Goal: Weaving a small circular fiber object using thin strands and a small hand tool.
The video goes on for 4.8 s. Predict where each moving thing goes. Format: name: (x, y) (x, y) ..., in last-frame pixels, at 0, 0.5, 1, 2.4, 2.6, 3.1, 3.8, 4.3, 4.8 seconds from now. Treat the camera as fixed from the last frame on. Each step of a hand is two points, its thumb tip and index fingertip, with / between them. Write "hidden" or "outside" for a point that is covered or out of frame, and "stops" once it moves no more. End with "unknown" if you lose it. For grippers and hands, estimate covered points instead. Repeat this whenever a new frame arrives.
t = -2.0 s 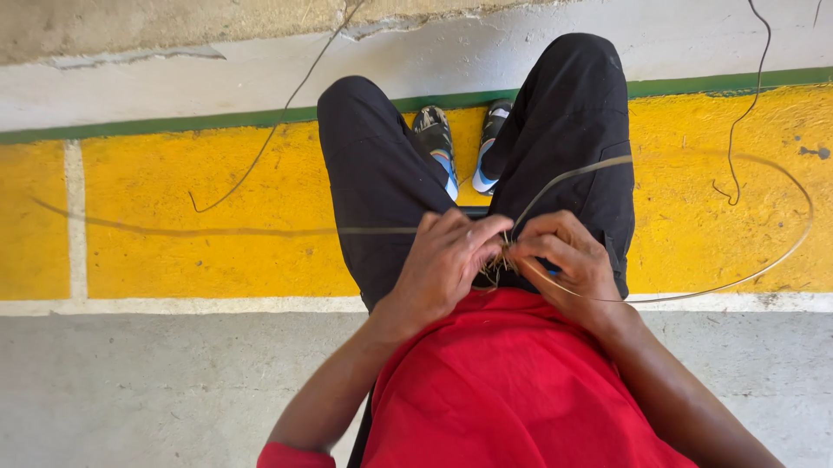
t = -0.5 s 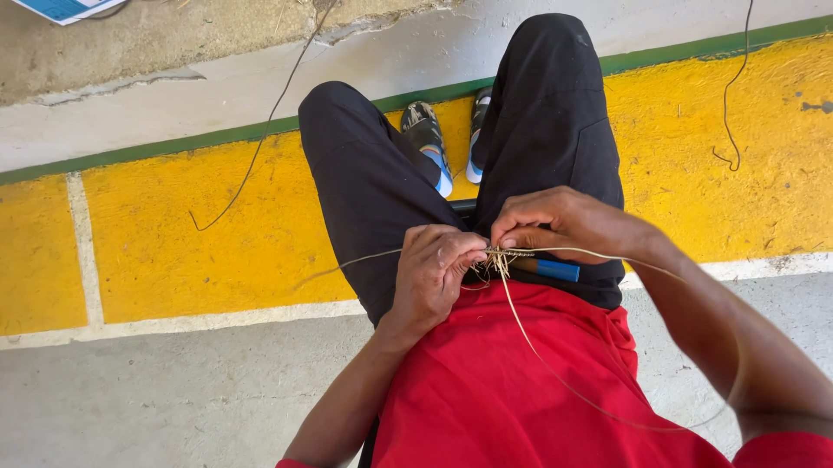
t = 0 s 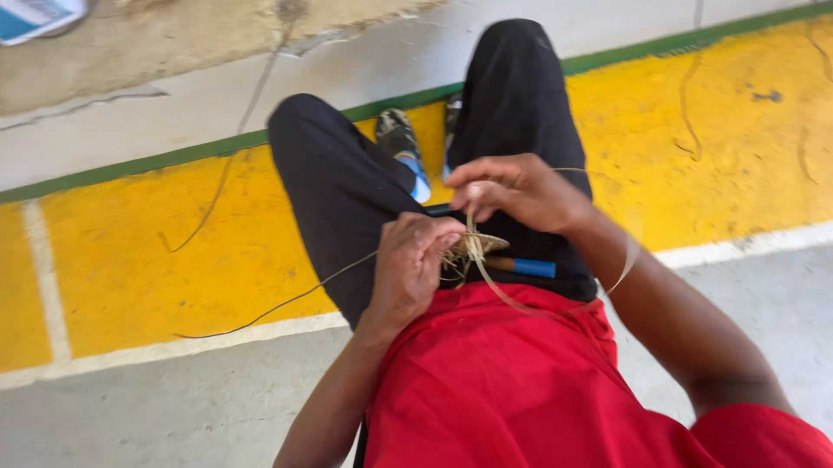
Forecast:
small round woven fiber disc: (479, 244) (474, 242) (471, 238) (460, 243) (471, 238) (475, 240) (480, 241) (480, 239) (475, 246)
long pale weaving strand: (625, 266) (616, 250) hidden (490, 127) (498, 153) (519, 179) (514, 90) (522, 276) (495, 379)
left hand: (457, 235)/(461, 226) (457, 230)/(461, 224) (456, 224)/(463, 213) (456, 224)/(460, 202) (454, 226)/(463, 217) (458, 224)/(467, 215) (466, 227)/(474, 222) (463, 229)/(477, 216) (460, 240)/(474, 228)
right hand: (474, 178)/(458, 183) (468, 154)/(456, 163) unknown

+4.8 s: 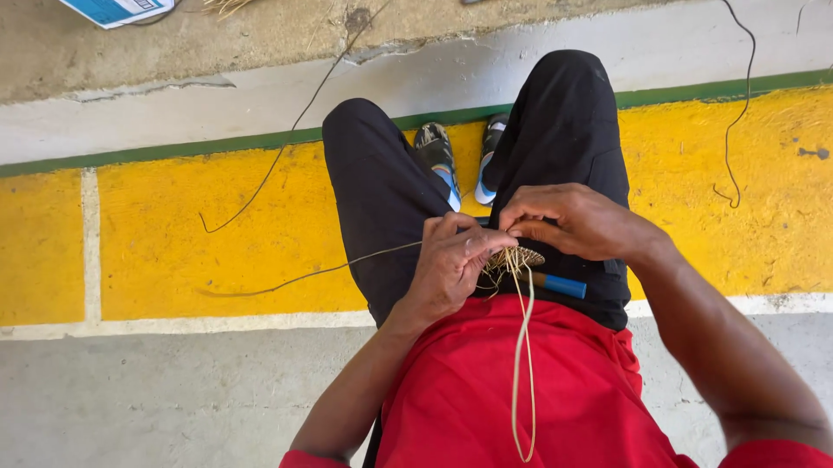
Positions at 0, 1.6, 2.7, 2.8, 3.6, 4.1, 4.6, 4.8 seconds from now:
long pale weaving strand: (518, 390) (601, 281) (552, 121) (546, 102) (547, 166) (525, 116) (537, 95) (469, 167)
left hand: (498, 250)/(513, 241) (496, 234)/(509, 227) (495, 229)/(494, 220) (491, 227)/(494, 221) (482, 216)/(495, 212) (493, 229)/(493, 223) (496, 233)/(496, 230) (496, 238)/(497, 234)
right hand: (515, 235)/(503, 225) (515, 210)/(503, 192) unknown

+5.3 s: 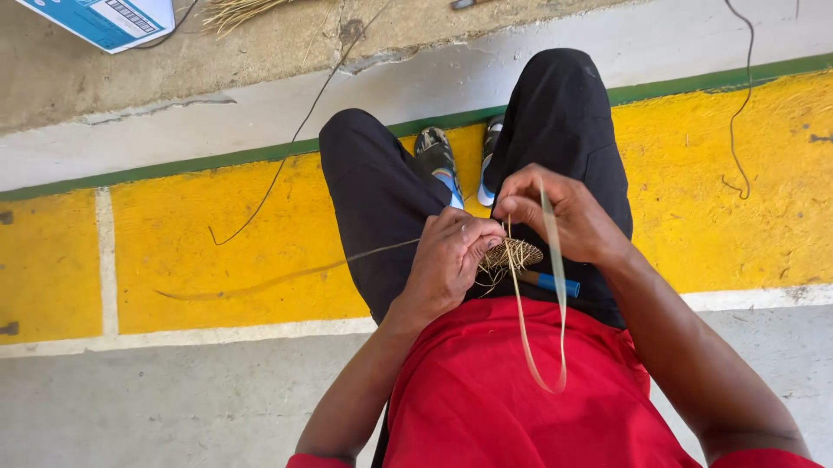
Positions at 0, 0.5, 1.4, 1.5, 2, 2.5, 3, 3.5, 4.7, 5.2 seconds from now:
small round woven fiber disc: (509, 255) (513, 253) (508, 247) (511, 251) (507, 247) (521, 245) (512, 247) (502, 250) (493, 250) (495, 264)
long pale weaving strand: (561, 312) (489, 416) (559, 259) (571, 241) (518, 270) (512, 93) (582, 95) (483, 149) (474, 155) (467, 236)
left hand: (499, 242)/(502, 232) (497, 245)/(515, 232) (494, 237)/(510, 227) (498, 239)/(513, 231) (498, 237)/(516, 226) (504, 235)/(515, 227) (501, 226)/(506, 219) (490, 218)/(500, 222) (490, 228)/(487, 221) (486, 261)/(486, 247)
right hand: (508, 212)/(502, 205) (531, 229)/(518, 214) (513, 197)/(504, 199) (525, 144)/(516, 153) (517, 218)/(509, 203) (513, 7)/(500, 17) (654, 203)/(633, 213) (535, 249)/(524, 249) (508, 237)/(513, 230) (518, 262)/(512, 247)

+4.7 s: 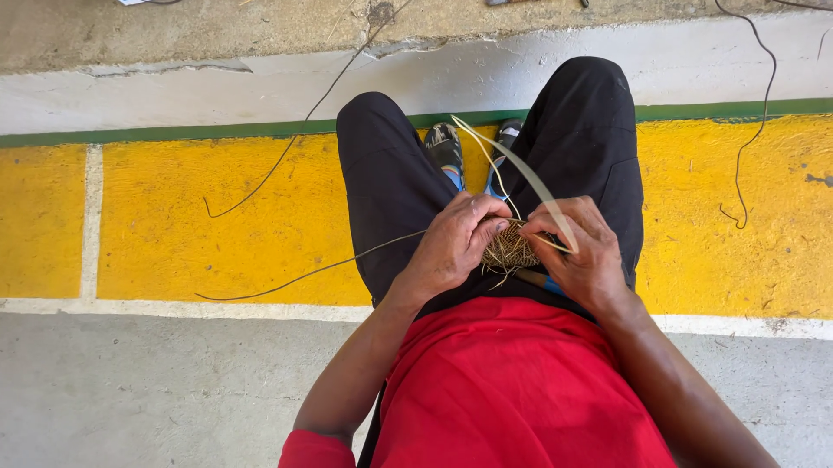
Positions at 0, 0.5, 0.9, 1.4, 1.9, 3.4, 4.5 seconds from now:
small round woven fiber disc: (509, 246) (509, 260) (526, 264) (525, 257) (523, 255) (542, 242) (502, 259)
long pale weaving strand: (501, 148) (484, 229) (507, 363) (476, 397) (482, 307) (582, 130) (496, 292)
left hand: (508, 223)/(506, 215) (501, 255)/(504, 241) (508, 262)/(519, 250) (506, 252)/(528, 238) (508, 246)/(528, 234) (521, 231)/(536, 225) (485, 253)/(474, 244)
right hand: (525, 235)/(531, 228) (532, 260)/(528, 244) (527, 233)/(527, 223) (542, 243)/(530, 227) (550, 152)/(545, 152) (555, 9)/(530, 18) (532, 283)/(523, 270)

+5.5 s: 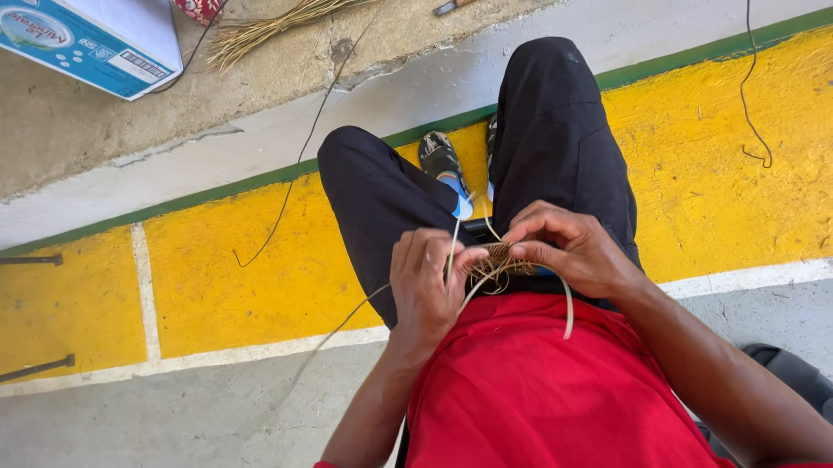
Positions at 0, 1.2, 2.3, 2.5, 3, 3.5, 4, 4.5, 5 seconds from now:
small round woven fiber disc: (495, 259) (504, 241) (495, 249) (497, 246) (500, 241) (487, 243) stops
long pale weaving strand: (501, 266) (539, 204) (508, 142) (502, 130) (421, 157) (360, 173) (396, 168) (420, 86) (465, 122)
left hand: (486, 247)/(460, 251) (488, 221)/(488, 218) (478, 213)/(484, 207) (485, 211)/(488, 210) (488, 211)/(489, 206) (488, 224)/(490, 199) (478, 215)/(487, 208) (473, 221)/(478, 211) (476, 218)/(476, 209)
right hand: (517, 251)/(509, 243) (516, 138)/(515, 153) unknown

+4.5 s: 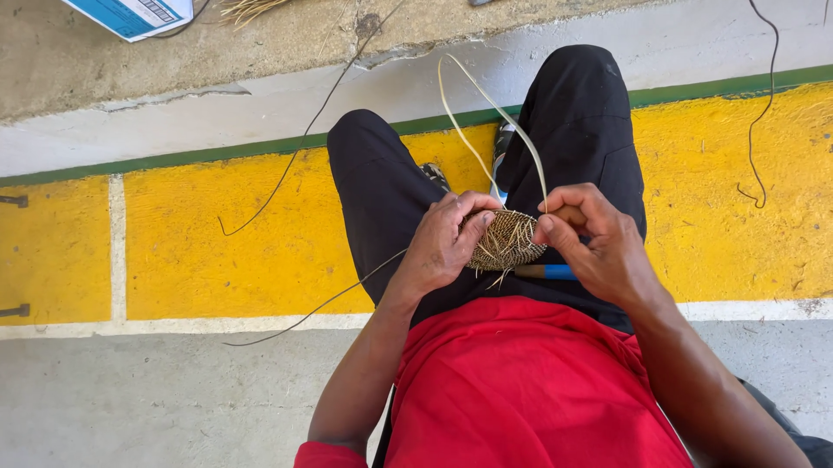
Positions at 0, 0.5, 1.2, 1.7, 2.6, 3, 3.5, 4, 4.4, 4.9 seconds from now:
long pale weaving strand: (462, 68) (501, 113) (519, 98) (521, 284) (511, 328) (505, 274) (518, 166) (528, 169) (533, 135) (507, 120)
left hand: (491, 214)/(496, 205) (495, 212)/(495, 204) (495, 218)/(500, 205) (498, 224)/(499, 217) (499, 231)/(516, 223) (497, 218)/(515, 207) (497, 221)/(513, 212) (506, 228)/(520, 221) (499, 213)/(511, 203) (500, 208)/(504, 201)
right hand: (550, 218)/(549, 207) (522, 229)/(527, 222) (522, 230)/(521, 219) (506, 192)/(500, 191) (525, 176)/(522, 166) (524, 191)/(519, 182) (553, 105)/(540, 125) (526, 101)/(515, 118) (571, 30)/(560, 48) (560, 213)/(552, 187)

